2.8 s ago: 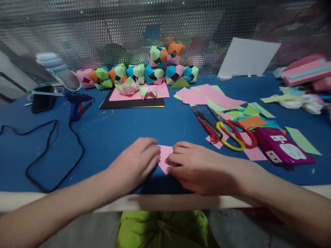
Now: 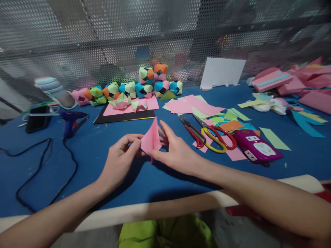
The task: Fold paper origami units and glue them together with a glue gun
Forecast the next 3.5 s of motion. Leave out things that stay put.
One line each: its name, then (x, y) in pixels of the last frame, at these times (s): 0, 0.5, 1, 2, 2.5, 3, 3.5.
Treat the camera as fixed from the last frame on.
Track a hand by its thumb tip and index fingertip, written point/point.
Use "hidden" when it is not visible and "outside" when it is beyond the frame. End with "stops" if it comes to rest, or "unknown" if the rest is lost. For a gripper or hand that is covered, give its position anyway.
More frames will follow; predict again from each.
small pink origami paper square: (152, 140) (153, 143) (156, 145) (153, 149) (152, 149) (149, 147) (153, 153)
left hand: (142, 139)/(143, 144) (137, 134)/(140, 138) (149, 148)/(148, 142) (149, 147)/(146, 137) (149, 147)/(147, 140) (144, 140)/(145, 136) (147, 142)/(150, 142)
right hand: (152, 149)/(160, 120) (166, 142)/(156, 139) (161, 141)/(158, 141) (158, 145)/(157, 144) (157, 141)/(160, 142) (159, 137)/(164, 138) (159, 136)/(161, 137)

